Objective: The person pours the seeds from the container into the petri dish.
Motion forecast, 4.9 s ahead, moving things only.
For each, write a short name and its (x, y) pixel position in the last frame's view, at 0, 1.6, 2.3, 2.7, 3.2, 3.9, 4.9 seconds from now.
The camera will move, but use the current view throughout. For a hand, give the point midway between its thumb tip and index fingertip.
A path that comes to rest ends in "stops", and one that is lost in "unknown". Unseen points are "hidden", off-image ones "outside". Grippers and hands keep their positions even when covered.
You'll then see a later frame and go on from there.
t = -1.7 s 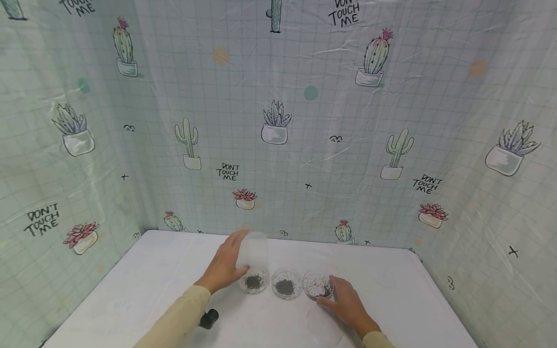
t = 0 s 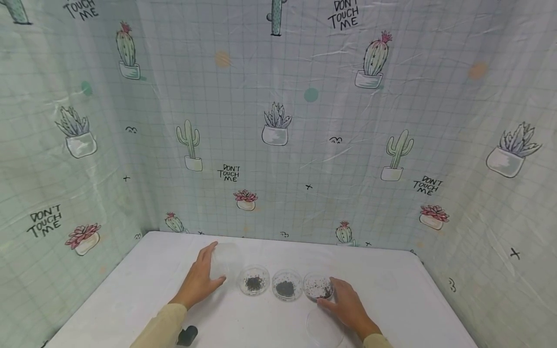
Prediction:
left hand: (218, 261) (227, 260) (247, 267) (255, 271) (270, 283) (295, 303) (319, 327)

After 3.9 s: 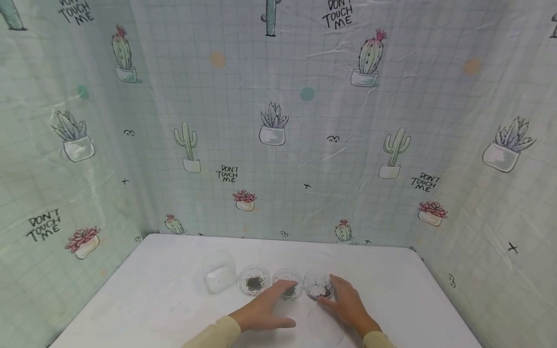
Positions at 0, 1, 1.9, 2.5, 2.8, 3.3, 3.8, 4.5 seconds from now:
clear petri dish lid: (326, 326) (326, 326) (326, 326) (326, 327) (325, 327) (316, 320) (318, 289) (320, 287)
left hand: (295, 302) (318, 325) (318, 335) (324, 332) (324, 331) (313, 326) (313, 301) (317, 288)

